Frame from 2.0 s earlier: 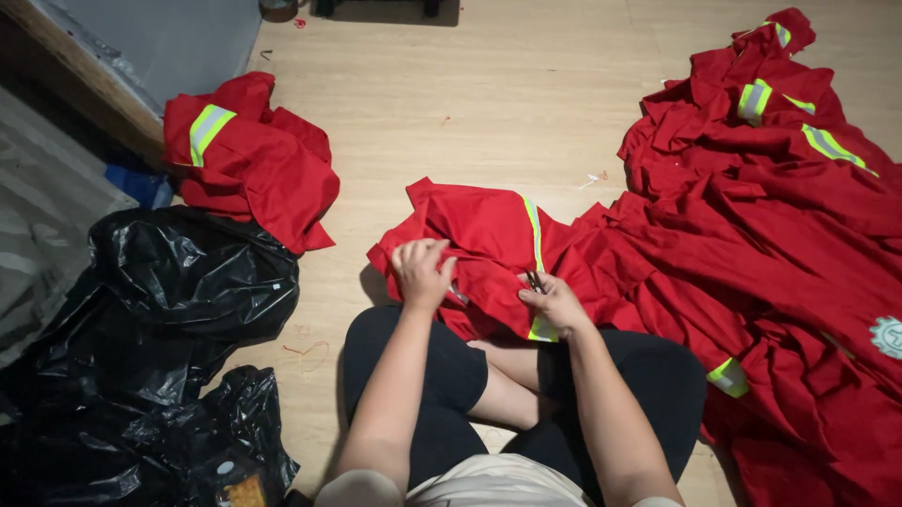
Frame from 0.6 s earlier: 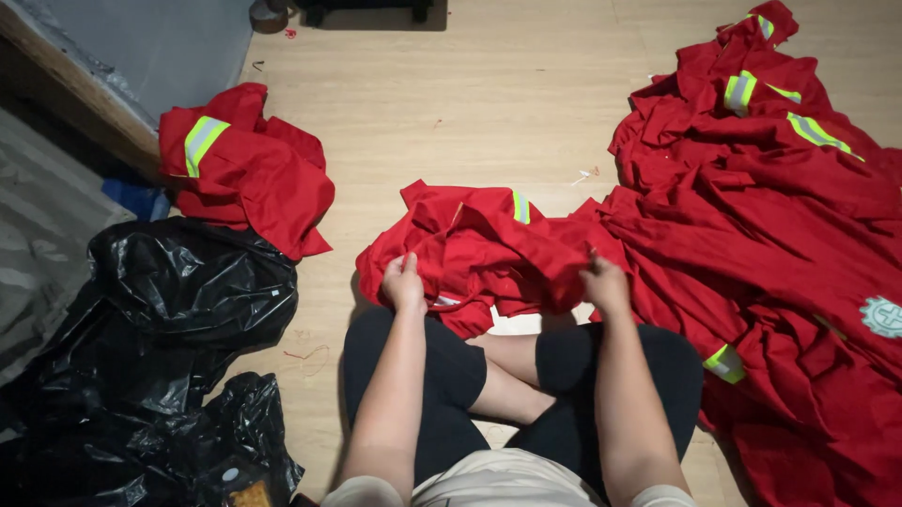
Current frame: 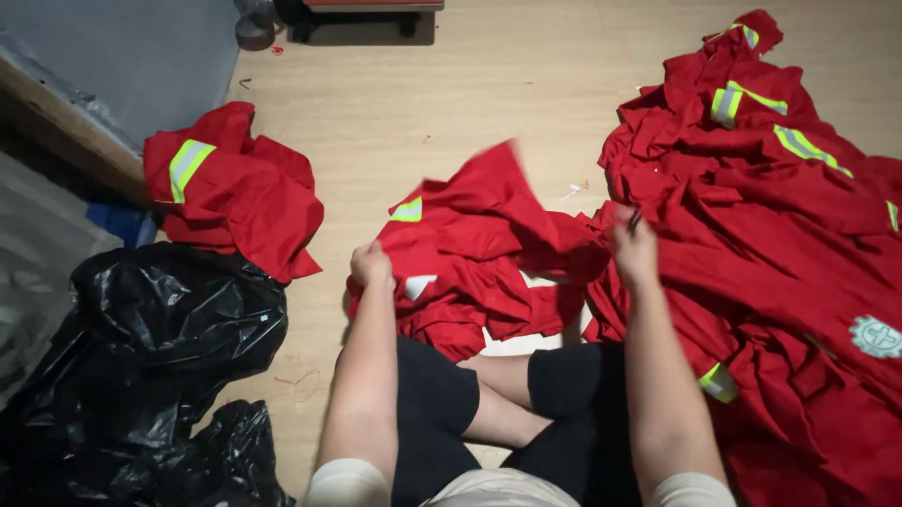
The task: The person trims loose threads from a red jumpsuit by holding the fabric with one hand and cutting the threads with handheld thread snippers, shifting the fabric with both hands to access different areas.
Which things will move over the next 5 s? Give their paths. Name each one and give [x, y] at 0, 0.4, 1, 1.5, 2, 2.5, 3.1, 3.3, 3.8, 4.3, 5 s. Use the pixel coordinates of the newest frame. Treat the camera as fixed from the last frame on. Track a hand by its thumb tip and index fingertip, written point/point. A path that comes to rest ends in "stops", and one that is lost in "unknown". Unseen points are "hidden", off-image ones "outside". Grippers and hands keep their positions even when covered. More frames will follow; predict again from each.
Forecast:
red jumpsuit: [479, 251] [478, 253] [465, 255] [468, 255] [469, 258] stops
black thread snippers: [633, 220] [578, 250] [508, 288] [500, 300] [487, 327] [498, 301] [494, 304] [493, 305] [600, 264] [611, 270] [622, 254]
left hand: [377, 242]/[377, 243] [384, 253]/[380, 252] [374, 256]/[372, 253] [461, 286]/[451, 265] [460, 307]/[457, 297] [455, 296]/[446, 293] [376, 265]/[380, 263] [375, 265]/[380, 264] [404, 267]/[380, 249] [461, 310]/[457, 292] [484, 354]/[481, 323]
right hand: [613, 225]/[618, 210] [542, 276]/[546, 260] [505, 295]/[503, 287] [490, 312]/[487, 308] [481, 347]/[479, 344] [494, 309]/[487, 296] [487, 311]/[486, 302] [488, 311]/[486, 302] [589, 265]/[596, 255] [593, 260]/[599, 257] [596, 256]/[609, 244]

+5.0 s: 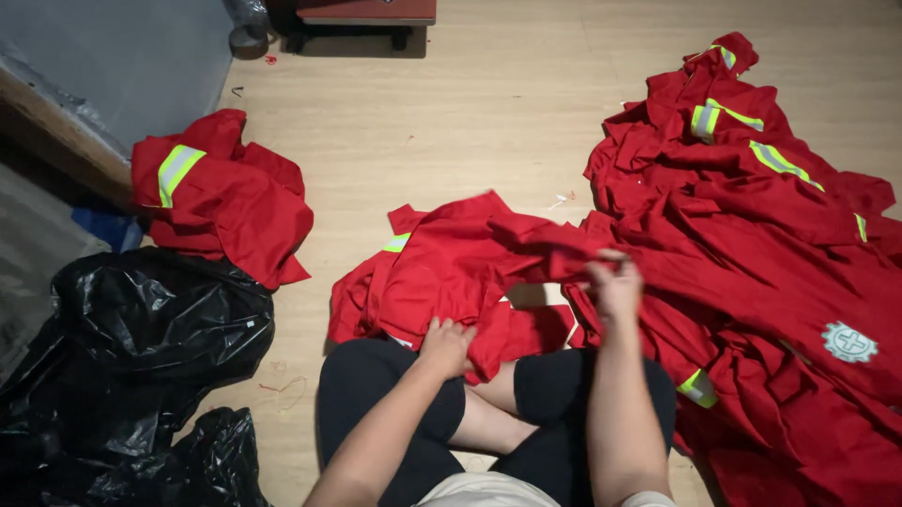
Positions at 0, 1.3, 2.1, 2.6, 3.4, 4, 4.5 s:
red jumpsuit: [465, 275] [469, 238] [467, 236] [461, 239] [462, 241] [465, 248] [465, 252]
black thread snippers: [615, 265] [551, 277] [518, 289] [481, 314] [482, 320] [470, 344] [504, 308]
left hand: [479, 364]/[476, 333] [421, 289]/[413, 276] [463, 288]/[464, 281] [459, 287]/[460, 290] [461, 301]/[462, 304] [464, 292]/[459, 294] [475, 318]/[474, 303]
right hand: [589, 266]/[601, 255] [533, 280]/[544, 268] [503, 288]/[504, 287] [474, 323]/[472, 314] [475, 327]/[473, 316] [462, 346]/[455, 334] [485, 307]/[495, 292]

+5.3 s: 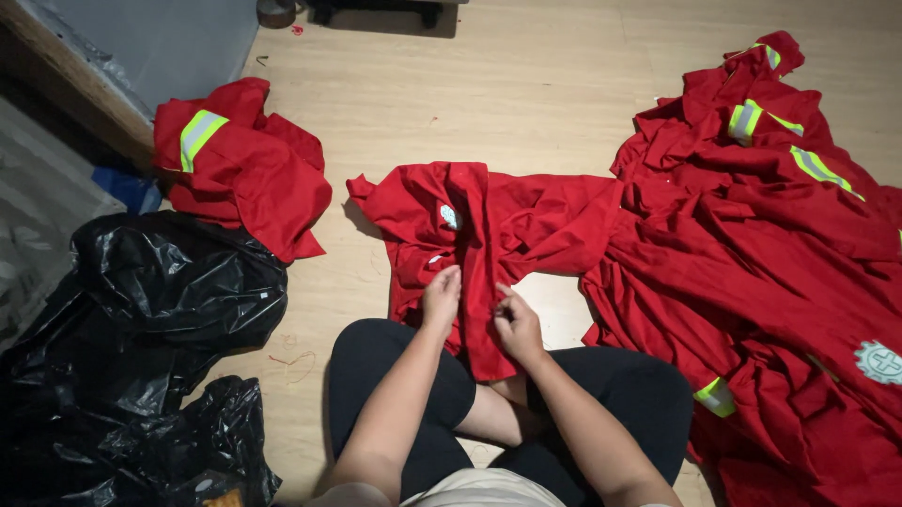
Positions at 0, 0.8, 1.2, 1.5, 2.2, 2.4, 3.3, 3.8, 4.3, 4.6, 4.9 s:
black thread snippers: [506, 313] [468, 348] [483, 340] [477, 352] [517, 291] [516, 290] [524, 310] [520, 315] [531, 312] stops
left hand: [457, 272]/[457, 266] [462, 273]/[456, 271] [430, 264]/[440, 272] [482, 283]/[459, 268] [469, 286]/[463, 261] [468, 297]/[467, 284] [504, 308]/[501, 301] [494, 291]/[491, 285] [467, 277]/[470, 274] [494, 298]/[496, 294] [504, 308]/[506, 301]
right hand: [498, 316]/[497, 311] [466, 352]/[473, 345] [476, 342]/[477, 336] [470, 352]/[468, 347] [502, 284]/[508, 292] [498, 284]/[509, 291] [507, 316]/[510, 314] [502, 320]/[506, 321] [510, 315]/[517, 314] [530, 303]/[537, 299] [527, 303]/[534, 299]

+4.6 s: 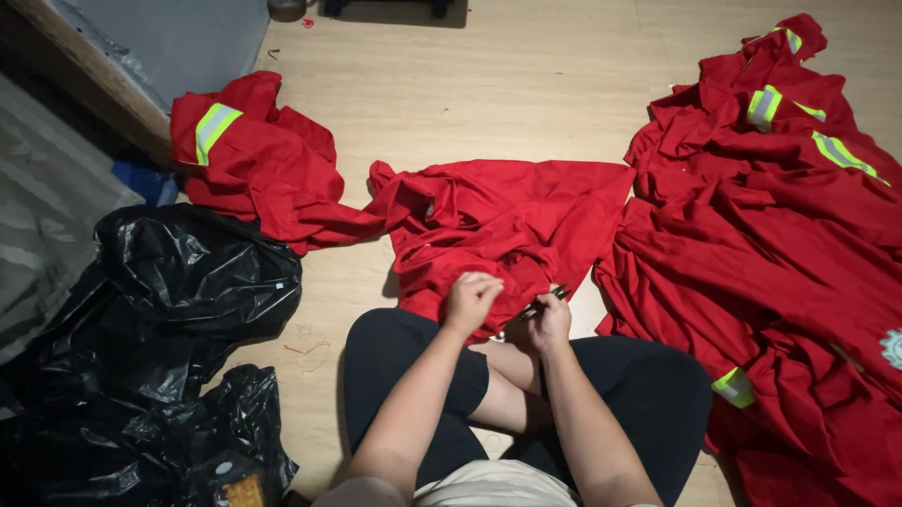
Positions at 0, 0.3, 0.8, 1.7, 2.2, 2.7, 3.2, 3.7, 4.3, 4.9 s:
black thread snippers: [543, 301] [543, 300] [543, 302] [543, 302] [550, 299] [551, 301] [560, 293] [560, 292] [557, 289] [551, 292]
left hand: [501, 286]/[503, 282] [512, 296]/[514, 289] [493, 283]/[497, 286] [512, 303]/[512, 303] [480, 283]/[487, 285] [467, 278]/[463, 275] [281, 284]/[292, 276] [425, 246]/[421, 241] [439, 248]/[440, 245] [425, 243]/[427, 242]

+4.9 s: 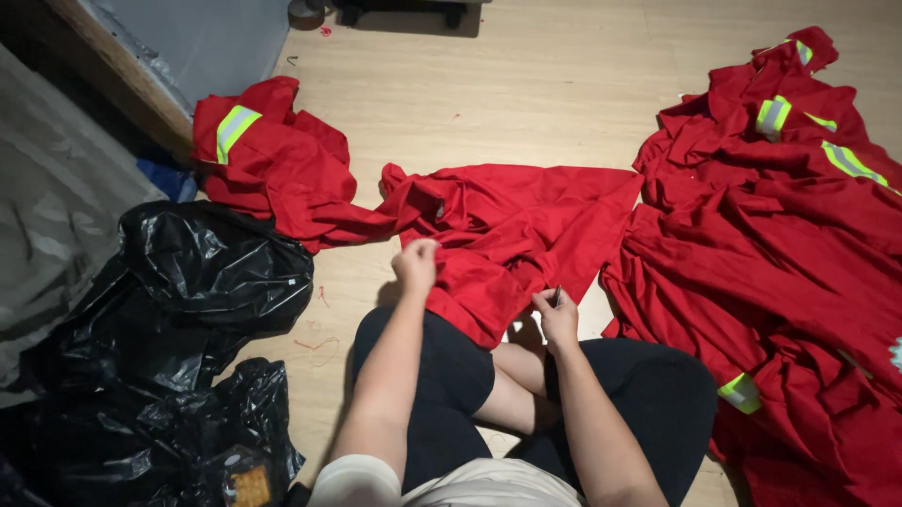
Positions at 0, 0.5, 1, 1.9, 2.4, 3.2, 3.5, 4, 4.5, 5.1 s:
red jumpsuit: [507, 238] [508, 241] [524, 242] [542, 249] [528, 253] stops
black thread snippers: [555, 297] [542, 300] [653, 280] hidden hidden hidden [510, 273] [469, 312] [503, 288] [520, 277]
left hand: [433, 245]/[435, 244] [372, 256]/[332, 236] [458, 248]/[452, 219] [494, 305]/[490, 309] [457, 261]/[457, 264] [431, 244]/[436, 243] [428, 240]/[433, 238] [427, 249]/[420, 255] [454, 262]/[431, 247] [462, 275]/[450, 242]
right hand: [533, 294]/[538, 295] [530, 304]/[534, 298] [646, 290]/[653, 275] [511, 299]/[506, 265] [474, 323]/[470, 314] [466, 285]/[470, 262] [484, 278]/[487, 270] [455, 317]/[449, 302] [483, 284]/[483, 279] [496, 267]/[497, 268]

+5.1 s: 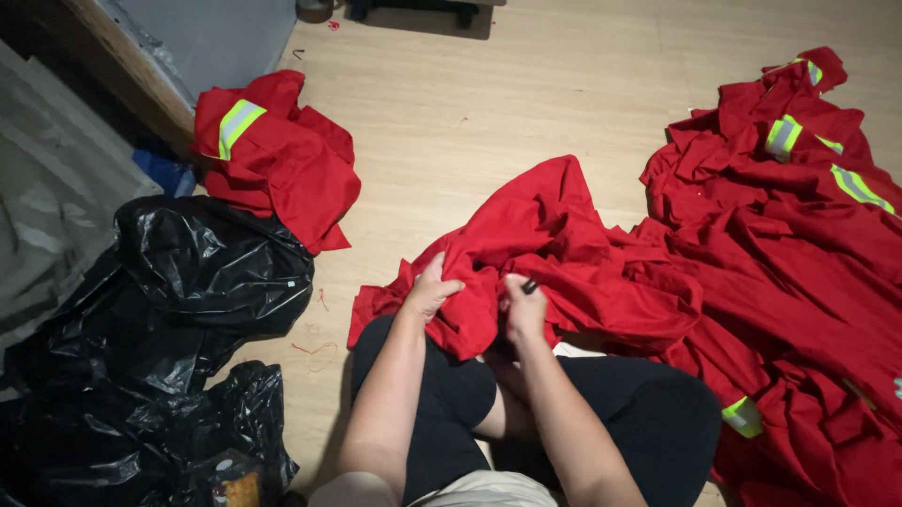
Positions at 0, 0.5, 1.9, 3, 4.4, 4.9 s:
black thread snippers: [527, 287] [514, 257] [548, 325] [554, 312] [547, 322] [552, 315]
left hand: [469, 284]/[457, 249] [485, 292]/[476, 254] [526, 330]/[530, 323] [511, 293]/[513, 291] [524, 270]/[519, 271] [493, 275]/[485, 268]
right hand: [503, 276]/[505, 277] [499, 255]/[504, 260] [526, 324]/[528, 325] [535, 318]/[547, 307] [535, 323]/[540, 315] [535, 316]/[545, 302]

